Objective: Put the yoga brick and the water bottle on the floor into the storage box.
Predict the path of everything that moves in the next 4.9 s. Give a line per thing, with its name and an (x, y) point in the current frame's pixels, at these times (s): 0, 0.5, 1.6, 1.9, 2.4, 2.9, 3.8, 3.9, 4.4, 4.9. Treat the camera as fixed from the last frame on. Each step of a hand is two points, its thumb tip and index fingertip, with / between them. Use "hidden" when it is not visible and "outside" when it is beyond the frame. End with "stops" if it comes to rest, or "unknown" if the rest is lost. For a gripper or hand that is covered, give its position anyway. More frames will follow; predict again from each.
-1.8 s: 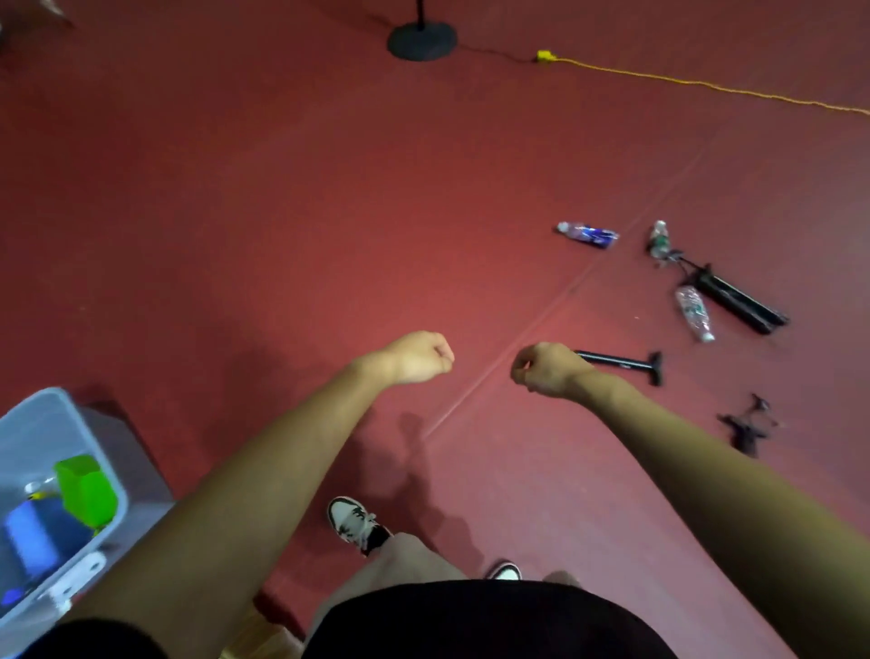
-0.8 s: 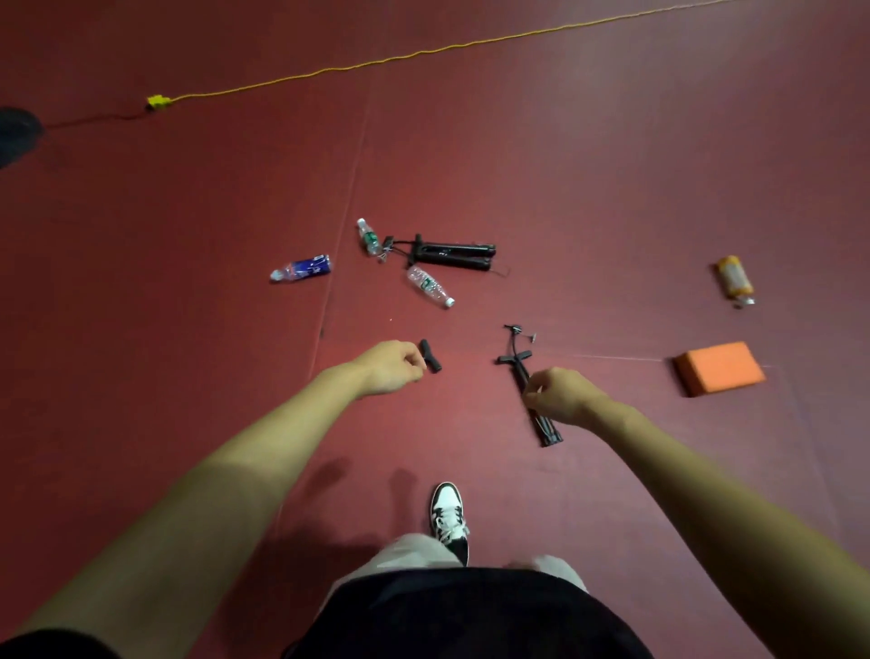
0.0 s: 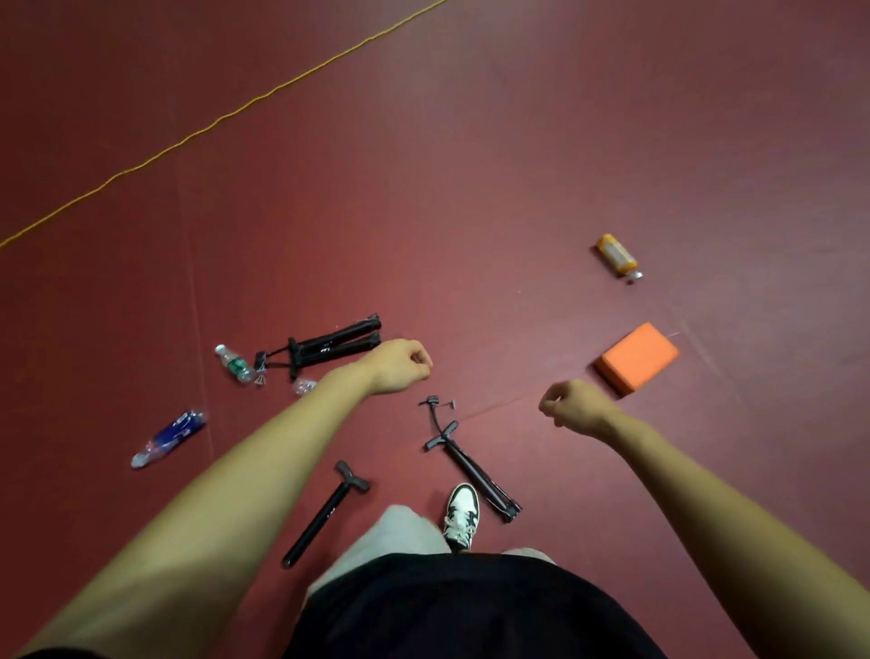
orange foam yoga brick: (636, 357) (636, 357) (636, 357) (636, 357) (651, 358) (667, 392) (710, 334) (733, 330) (860, 385) outside
orange-label plastic bottle: (618, 257) (618, 257) (618, 257) (621, 254) (622, 270) (655, 306) (725, 256) (750, 247) outside outside
left hand: (424, 368)/(431, 368) (549, 217)/(555, 221) (628, 235)/(630, 229) (620, 265)/(637, 256) (625, 276)/(634, 266) (659, 309)/(669, 302) (733, 257)/(755, 258) (760, 249)/(783, 251) outside outside
right hand: (548, 406)/(542, 414) (626, 297)/(622, 302) (660, 303)/(683, 319) (634, 319)/(663, 332) (664, 332)/(679, 340) (678, 372)/(713, 388) (740, 313)/(794, 348) (767, 305)/(831, 344) outside outside

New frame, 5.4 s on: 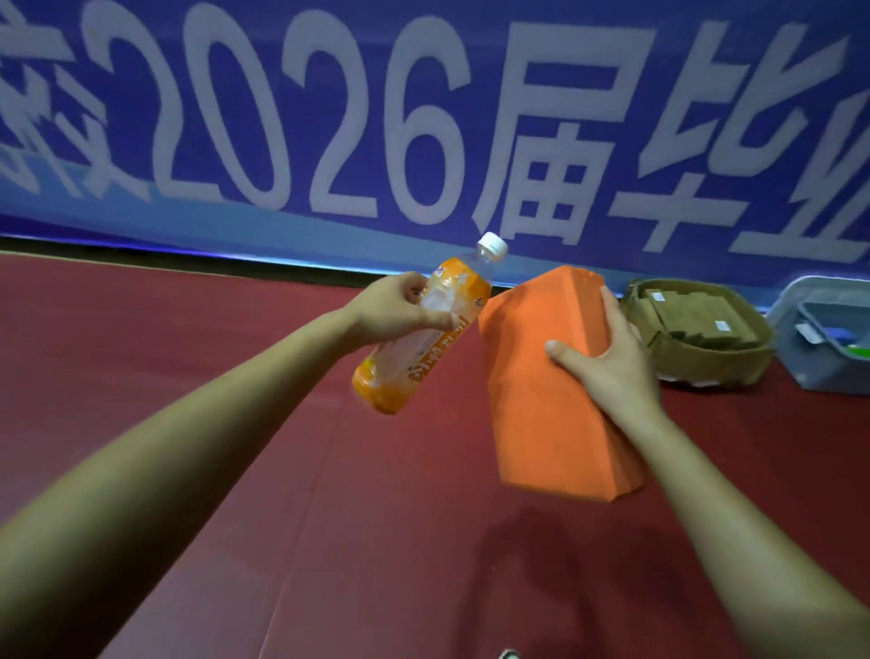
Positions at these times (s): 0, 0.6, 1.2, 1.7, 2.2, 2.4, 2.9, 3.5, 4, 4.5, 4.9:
orange foam yoga brick: (557, 385) (725, 331) (832, 315) outside outside outside outside outside outside outside outside
orange-label plastic bottle: (426, 327) (612, 238) (726, 226) (784, 222) outside outside outside (836, 303) (821, 345) stops
left hand: (460, 319)/(445, 299) (689, 212)/(676, 193) (805, 191)/(794, 179) outside/(859, 172) outside outside outside outside outside outside outside
right hand: (546, 341)/(605, 283) (755, 262)/(824, 223) outside outside outside outside outside outside outside outside outside

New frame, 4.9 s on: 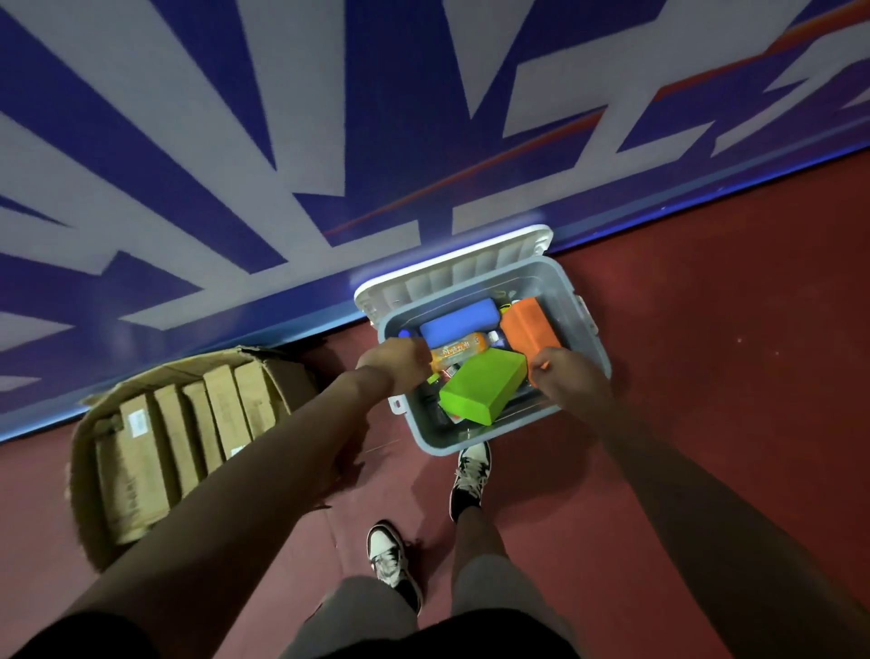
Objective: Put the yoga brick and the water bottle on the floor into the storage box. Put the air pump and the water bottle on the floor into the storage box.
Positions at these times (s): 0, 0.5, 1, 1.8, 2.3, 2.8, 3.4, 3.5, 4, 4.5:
left hand: (427, 363)/(422, 363) (322, 487)/(336, 473) (264, 628)/(277, 606) outside outside unknown
right hand: (534, 371)/(528, 370) (429, 472)/(423, 472) (384, 572)/(392, 589) outside outside outside outside outside outside outside

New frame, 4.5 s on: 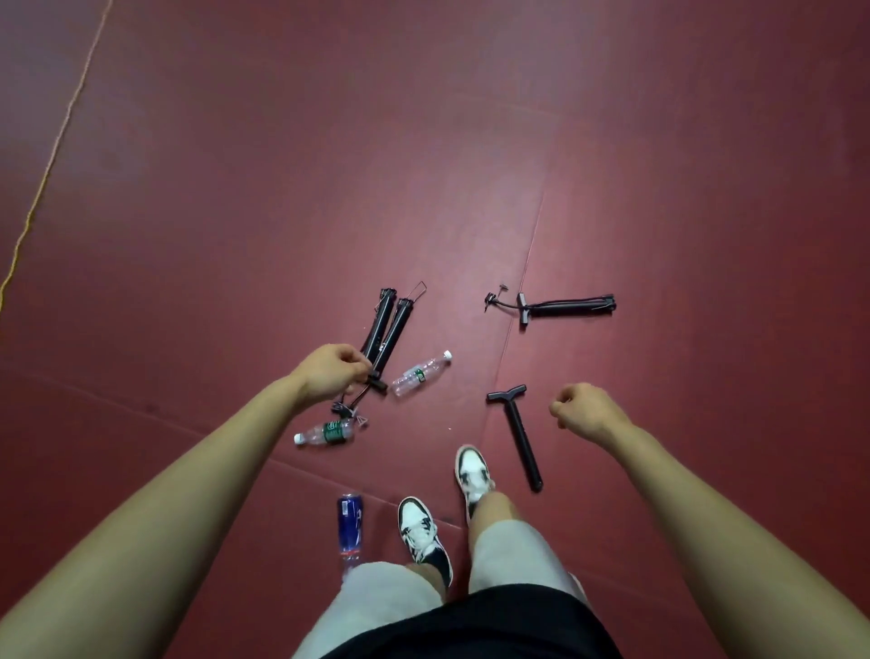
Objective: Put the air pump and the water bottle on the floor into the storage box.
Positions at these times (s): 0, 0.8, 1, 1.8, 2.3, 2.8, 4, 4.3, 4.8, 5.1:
black air pump with hose: (377, 330) (377, 330) (378, 329) (372, 324) (359, 322) (344, 293) (833, 632) outside outside outside
black air pump with hose: (568, 307) (568, 307) (568, 307) (548, 308) (496, 296) (507, 298) outside outside hidden hidden
left hand: (363, 365)/(369, 368) (384, 314)/(377, 315) (382, 327)/(369, 328) (378, 317)/(368, 323) (368, 307)/(357, 317) (355, 272)/(346, 297) outside/(833, 648) outside outside unknown
right hand: (556, 405)/(558, 419) (505, 313)/(521, 314) (502, 316)/(521, 320) (513, 304)/(522, 316) (490, 294)/(482, 300) (500, 298)/(490, 304) outside outside unknown

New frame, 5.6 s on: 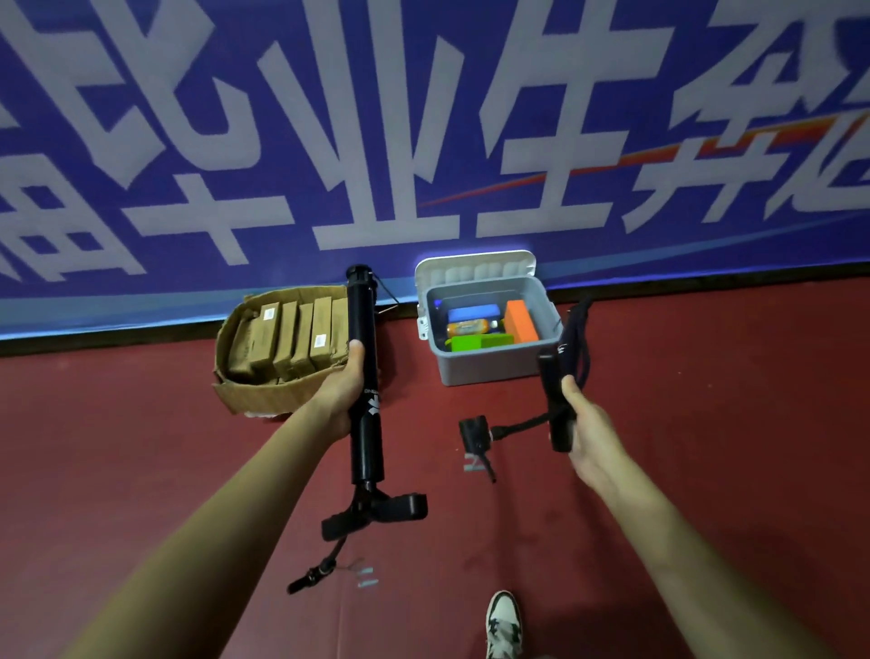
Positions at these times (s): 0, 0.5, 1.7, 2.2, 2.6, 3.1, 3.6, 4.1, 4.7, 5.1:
black air pump with hose: (364, 385) (423, 292) (465, 237) (457, 277) (461, 266) (475, 277) (490, 311) (481, 320) stops
black air pump with hose: (565, 367) (565, 302) (532, 256) (520, 273) (494, 288) (474, 295) stops
left hand: (360, 338)/(380, 375) (424, 254)/(438, 293) (469, 223)/(472, 235) (462, 268)/(463, 274) (463, 264)/(468, 262) (476, 278)/(476, 273) (484, 311)/(485, 301) (467, 296)/(470, 298) (472, 242)/(472, 249) (468, 220)/(468, 229)
right hand: (557, 378)/(544, 389) (581, 303)/(560, 306) (527, 261)/(527, 266) (520, 291)/(522, 290) (524, 292)/(516, 282) (526, 307)/(525, 303) (504, 302)/(503, 302) (507, 297)/(504, 299) (495, 241)/(493, 247) (492, 214)/(490, 222)

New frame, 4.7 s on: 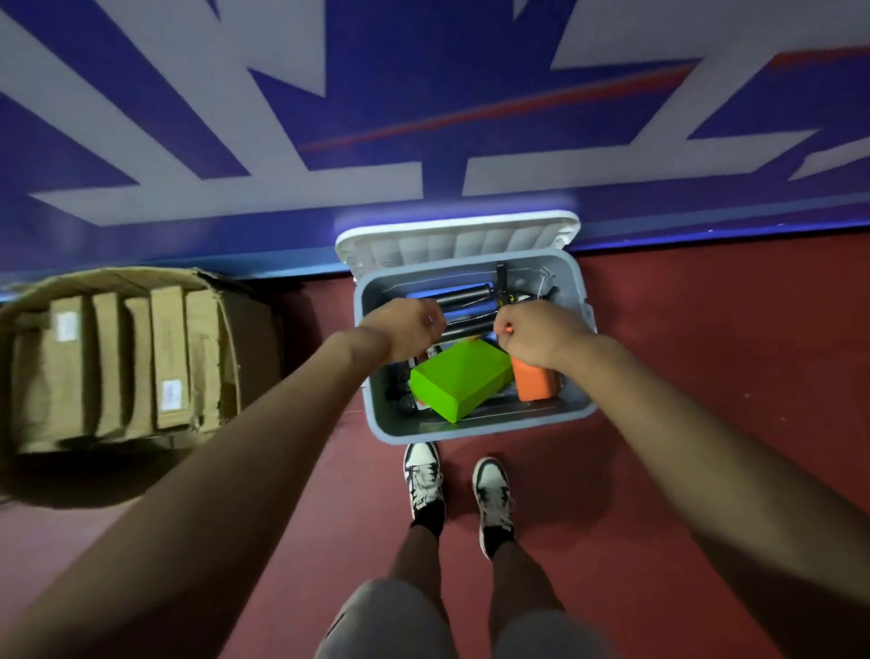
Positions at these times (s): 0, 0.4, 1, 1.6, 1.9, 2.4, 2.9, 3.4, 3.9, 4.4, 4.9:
left hand: (439, 324)/(440, 328) (419, 364)/(422, 368) (383, 643)/(376, 600) outside outside unknown
right hand: (500, 333)/(493, 336) (502, 357)/(489, 365) (484, 579)/(466, 561) outside outside outside unknown

